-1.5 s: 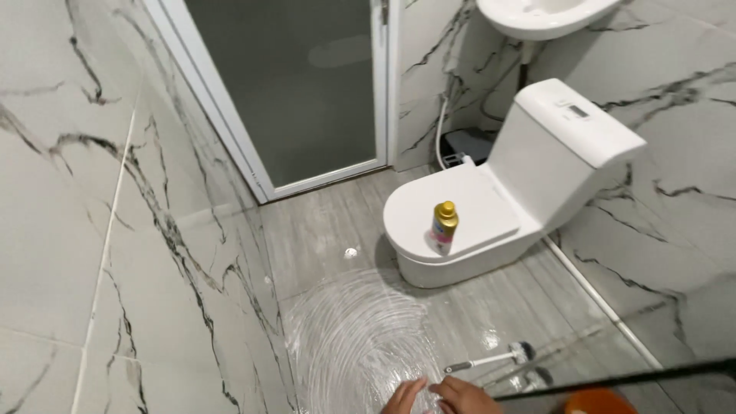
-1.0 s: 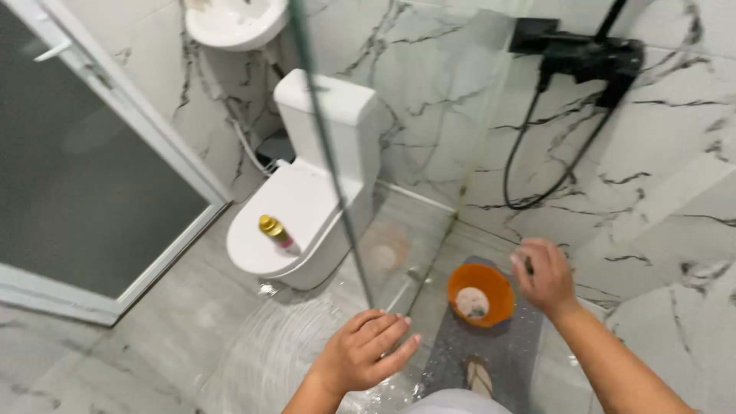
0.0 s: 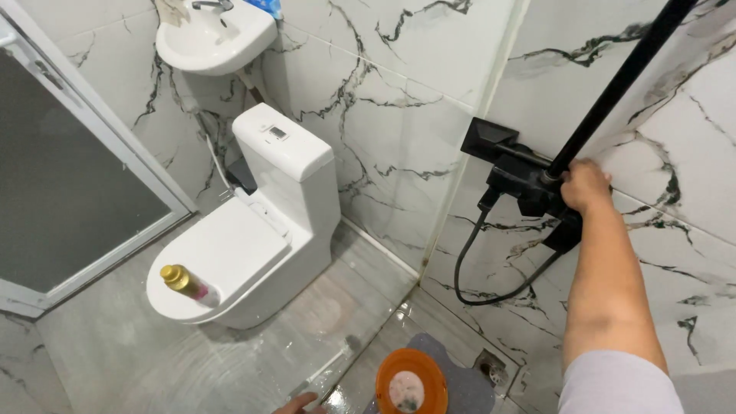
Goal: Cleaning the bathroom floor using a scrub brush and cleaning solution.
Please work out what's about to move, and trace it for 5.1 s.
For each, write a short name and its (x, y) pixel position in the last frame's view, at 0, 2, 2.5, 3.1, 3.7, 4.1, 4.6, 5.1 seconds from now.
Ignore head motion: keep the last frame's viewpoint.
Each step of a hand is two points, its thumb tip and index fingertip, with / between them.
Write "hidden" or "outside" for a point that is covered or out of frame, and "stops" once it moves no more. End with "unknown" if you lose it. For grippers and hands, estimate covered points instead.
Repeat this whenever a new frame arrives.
black handheld shower head with hose: (568, 224) outside outside outside outside outside outside outside
left hand: (315, 406)/(316, 387) outside outside outside outside outside outside outside
right hand: (566, 177)/(565, 167) (439, 337)/(438, 331) outside outside outside outside outside outside

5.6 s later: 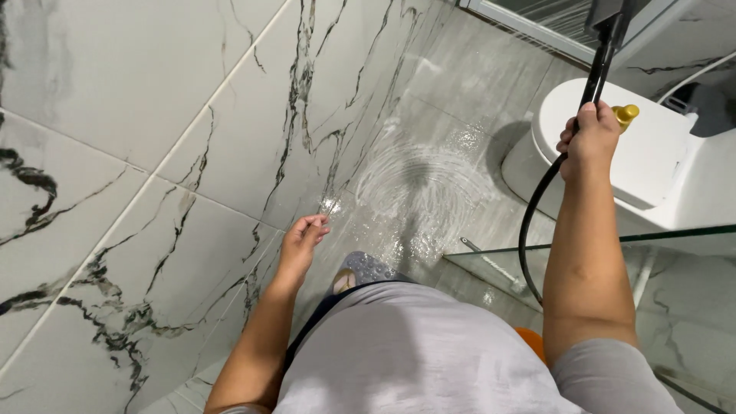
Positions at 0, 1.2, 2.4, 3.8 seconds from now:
black handheld shower head with hose: (607, 40) (529, 81) (550, 113) (622, 61)
right hand: (588, 105)/(582, 100) (548, 153)/(549, 142) (564, 179)/(564, 174) (608, 139)/(606, 131)

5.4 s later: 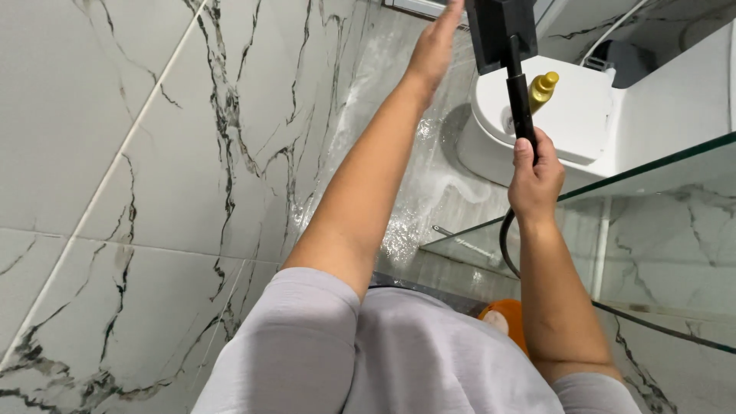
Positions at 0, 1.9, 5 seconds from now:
left hand: (461, 5)/(469, 9) (263, 199)/(262, 189) (283, 213)/(292, 206)

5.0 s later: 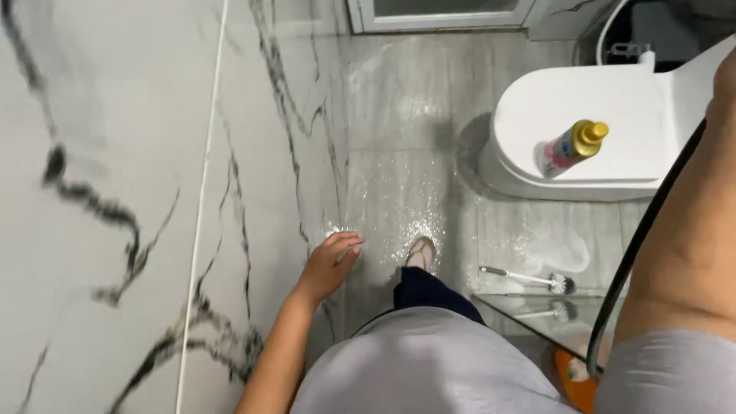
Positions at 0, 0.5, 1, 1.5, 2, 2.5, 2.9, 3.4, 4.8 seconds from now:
left hand: (357, 249)/(362, 239) (382, 222)/(388, 213) (492, 152)/(497, 147) (619, 180)/(622, 179) (664, 221)/(659, 222) (676, 260)/(668, 262) (687, 281)/(682, 285) (663, 280)/(662, 282) (725, 313)/(719, 313)

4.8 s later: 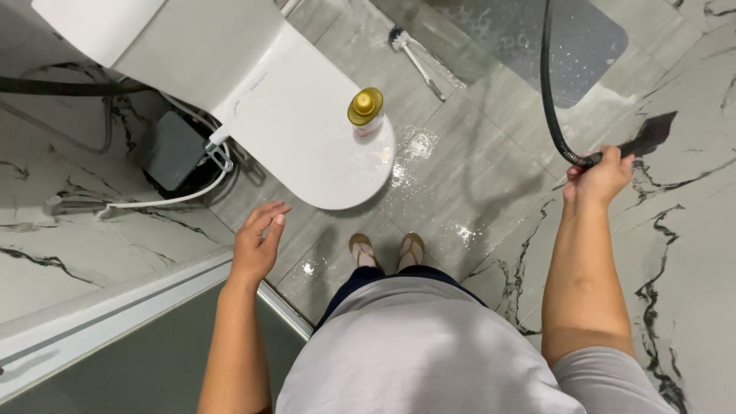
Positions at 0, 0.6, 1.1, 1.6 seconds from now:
black handheld shower head with hose: (639, 143) (610, 153) (630, 162) (430, 197)
left hand: (282, 217)/(288, 208) (301, 209)/(305, 196) (278, 208)/(284, 198) (245, 198)/(252, 186)
right hand: (609, 146)/(613, 148) (577, 167)/(588, 167) (571, 235)/(596, 204) (468, 241)/(472, 225)

